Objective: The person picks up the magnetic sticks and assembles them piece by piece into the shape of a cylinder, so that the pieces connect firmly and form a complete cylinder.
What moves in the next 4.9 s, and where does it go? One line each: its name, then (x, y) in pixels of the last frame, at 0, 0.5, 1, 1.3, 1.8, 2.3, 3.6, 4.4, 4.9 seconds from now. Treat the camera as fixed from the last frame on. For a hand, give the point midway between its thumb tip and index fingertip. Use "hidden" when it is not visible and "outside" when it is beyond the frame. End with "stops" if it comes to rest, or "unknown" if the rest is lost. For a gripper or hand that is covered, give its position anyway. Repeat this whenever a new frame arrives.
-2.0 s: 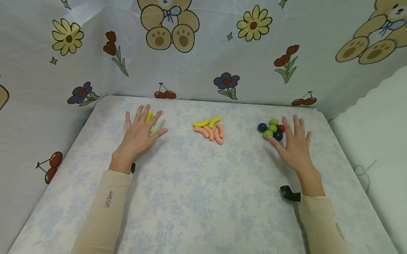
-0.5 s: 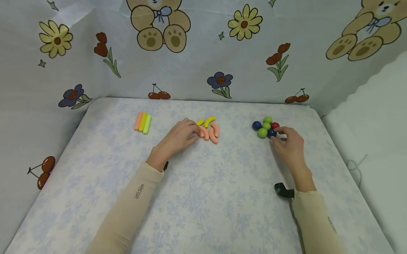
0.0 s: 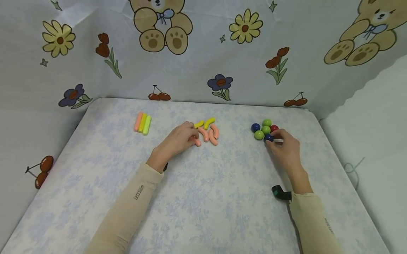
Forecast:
blue magnetic ball: (268, 139) (260, 146) (234, 151) (225, 153) (219, 155) (212, 152) (186, 141) stops
green magnetic ball: (259, 135) (259, 135) (259, 135) (259, 135) (259, 135) (259, 135) (232, 151) (197, 161) (195, 161)
pink curved magnetic stick: (197, 142) (196, 143) (199, 146) (204, 151) (207, 156) (198, 155) (181, 156) (188, 155) (187, 155)
left hand: (200, 142) (199, 145) (202, 148) (208, 153) (215, 157) (209, 154) (188, 143) (191, 143) (192, 143)
right hand: (273, 138) (263, 145) (237, 152) (228, 154) (222, 157) (252, 136) (234, 151) (198, 162) (196, 161)

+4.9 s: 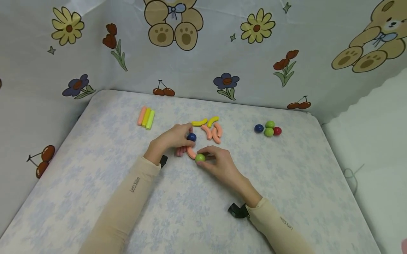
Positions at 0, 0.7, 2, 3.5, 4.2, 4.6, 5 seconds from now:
blue magnetic ball: (191, 138) (190, 137) (193, 144) hidden (188, 155) stops
blue magnetic ball: (259, 128) (259, 128) (259, 128) (259, 128) (259, 130) (260, 131) (248, 137)
green magnetic ball: (200, 159) (196, 160) (190, 168) (204, 176) (203, 175) (203, 175) (207, 172)
pink curved magnetic stick: (190, 152) (187, 152) (185, 157) (193, 164) (189, 169) stops
pink curved magnetic stick: (216, 136) (216, 136) (215, 147) (211, 152) (203, 150) stops
left hand: (196, 141) (194, 142) (197, 147) (206, 151) (200, 152) stops
right hand: (200, 159) (230, 137) (219, 149) (234, 137) (255, 134) (258, 134) (247, 139)

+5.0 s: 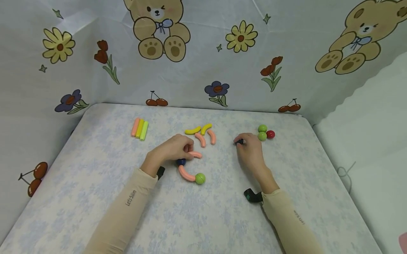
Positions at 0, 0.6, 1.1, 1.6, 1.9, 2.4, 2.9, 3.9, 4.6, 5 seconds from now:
blue magnetic ball: (181, 162) (185, 162) (182, 166) (178, 169) (178, 169) (179, 168) (182, 168) (202, 173) (207, 176) (207, 177)
blue magnetic ball: (240, 142) (208, 157) (204, 159) (200, 158) (199, 157) (199, 154) (198, 151) (192, 151) (188, 159) (187, 161)
green magnetic ball: (200, 179) (205, 177) (204, 179) (202, 177) (203, 177) (205, 174) (207, 173) (216, 154) (211, 153) (210, 153)
pink curved magnetic stick: (186, 175) (191, 175) (189, 179) (187, 180) (188, 180) (190, 178) (193, 178) (213, 169) stops
pink curved magnetic stick: (195, 154) (197, 153) (195, 156) (189, 156) (188, 156) (187, 156) (186, 154) (192, 166) (193, 173) (192, 174)
pink curved magnetic stick: (212, 136) (212, 136) (212, 136) (212, 136) (211, 139) (215, 153) (208, 158) (205, 147) (198, 151) (197, 152)
left hand: (193, 157) (196, 157) (201, 158) (195, 158) (194, 158) (194, 157) (193, 154) (191, 162) (148, 125) (147, 133)
right hand: (239, 143) (213, 158) (210, 158) (219, 137) (215, 138) (219, 157) (211, 159) (216, 154) (211, 153) (208, 153)

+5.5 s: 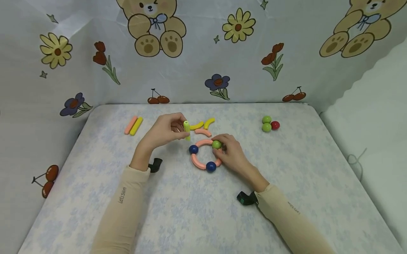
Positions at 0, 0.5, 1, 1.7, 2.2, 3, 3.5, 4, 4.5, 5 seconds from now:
blue magnetic ball: (211, 167) (209, 167) (191, 169) (197, 166) (213, 151) (211, 151) (212, 153) (201, 146) (201, 144) (209, 147)
blue magnetic ball: (193, 150) (196, 149) (200, 147) (213, 149) (231, 139) (230, 140) (229, 141) (224, 146) (219, 158) (220, 168)
green magnetic ball: (217, 145) (218, 146) (217, 163) (223, 170) (238, 161) (235, 162) (233, 163) (212, 166) (195, 165) (194, 164)
pink curved magnetic stick: (219, 161) (218, 163) (205, 173) (209, 175) (223, 163) (220, 163) (219, 164) (200, 159) (192, 152) (196, 154)
pink curved magnetic stick: (197, 163) (196, 162) (189, 155) (200, 153) (219, 141) (218, 141) (219, 141) (212, 141) (212, 146) (219, 154)
pink curved magnetic stick: (204, 143) (206, 142) (211, 151) (222, 160) hidden hidden hidden (223, 162) (208, 169) (206, 173)
light green straight magnetic stick: (187, 131) (194, 137) (202, 136) (217, 139) (235, 130) (235, 131) (233, 131) (228, 138) (222, 151) (222, 162)
yellow straight magnetic stick: (136, 126) (136, 126) (136, 126) (137, 124) (138, 122) (207, 133) (212, 142) (201, 135) (202, 133) (212, 137)
left hand: (189, 131) (198, 146) (202, 144) (153, 121) (138, 124) (210, 138) (215, 152) (204, 144) (201, 141) (208, 146)
right hand: (215, 146) (215, 146) (212, 148) (214, 148) (232, 139) (232, 140) (230, 141) (224, 148) (220, 153) (218, 146)

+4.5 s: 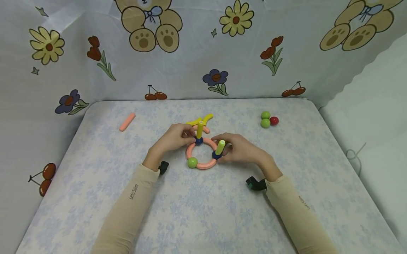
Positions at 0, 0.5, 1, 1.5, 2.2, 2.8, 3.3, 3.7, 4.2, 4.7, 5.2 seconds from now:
blue magnetic ball: (199, 141) (207, 144) (214, 146) (222, 142) (227, 139) (227, 139) (226, 139) (226, 142) (227, 145) stops
blue magnetic ball: (217, 155) (218, 165) (223, 170) (227, 166) (228, 162) (228, 162) (228, 163) (220, 164) (220, 168) stops
green magnetic ball: (193, 162) (192, 161) (197, 163) (204, 154) (207, 149) (208, 148) (209, 150) (205, 146) stops
green magnetic ball: (265, 123) (265, 123) (265, 123) (265, 123) (265, 123) (265, 123) (265, 123) (265, 123) (264, 123) (263, 125) (247, 121)
pink curved magnetic stick: (189, 150) (194, 152) (202, 151) (210, 144) (216, 140) stops
pink curved magnetic stick: (211, 143) (217, 151) (224, 156) (231, 150) (234, 147) (233, 147) (234, 149) (230, 154) (231, 157) stops
pink curved magnetic stick: (206, 166) (204, 170) (208, 173) (212, 166) (214, 162) (215, 161) (214, 162) (207, 160) stops
light green straight magnetic stick: (220, 147) (221, 159) (226, 164) (230, 159) (232, 156) (232, 156) (230, 157) (221, 158) (221, 161) stops
yellow straight magnetic stick: (200, 130) (210, 134) (218, 136) (226, 132) (231, 128) (231, 129) (229, 129) (229, 131) (230, 135) stops
pink straight magnetic stick: (127, 121) (127, 121) (127, 121) (130, 120) (160, 115) (207, 137) stops
left hand: (199, 138) (206, 143) (175, 124) (132, 124) (160, 125) (210, 144) (211, 149) (211, 142) (208, 149) stops
right hand: (218, 150) (216, 143) (214, 146) (223, 141) (228, 139) (227, 138) (226, 139) (234, 138) (265, 122) (265, 124) (250, 119)

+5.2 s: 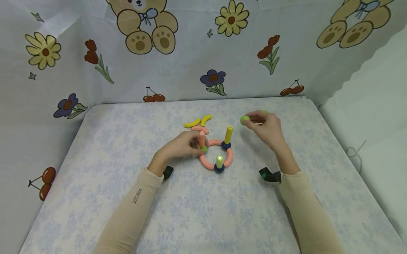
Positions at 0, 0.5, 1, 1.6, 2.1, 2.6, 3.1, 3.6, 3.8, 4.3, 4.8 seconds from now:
blue magnetic ball: (219, 169) (219, 169) (219, 169) (219, 169) (223, 168) (229, 165) stops
green magnetic ball: (245, 121) (232, 121) (231, 123) (232, 123) (230, 121) (225, 119) stops
red magnetic ball: (273, 120) (273, 120) (273, 120) (271, 121) (270, 122) (243, 131) (232, 150) (239, 153) (237, 155) (239, 144) (240, 145)
pink curved magnetic stick: (230, 157) (230, 157) (230, 157) (230, 157) (231, 156) (231, 150) stops
pink curved magnetic stick: (206, 164) (206, 164) (206, 164) (206, 164) (210, 165) (216, 168) stops
light green straight magnetic stick: (219, 162) (219, 162) (219, 162) (219, 162) (224, 161) (232, 159) (232, 161) (233, 161) (232, 161) (234, 155) (234, 155)
pink straight magnetic stick: (202, 140) (202, 140) (202, 139) (202, 140) (203, 142) (205, 148) stops
left hand: (205, 151) (205, 150) (207, 150) (206, 152) (207, 157) stops
right hand: (248, 118) (235, 121) (238, 117) (271, 120) (270, 120) (245, 131) (232, 153) (240, 154) (240, 157) (240, 143) (256, 111)

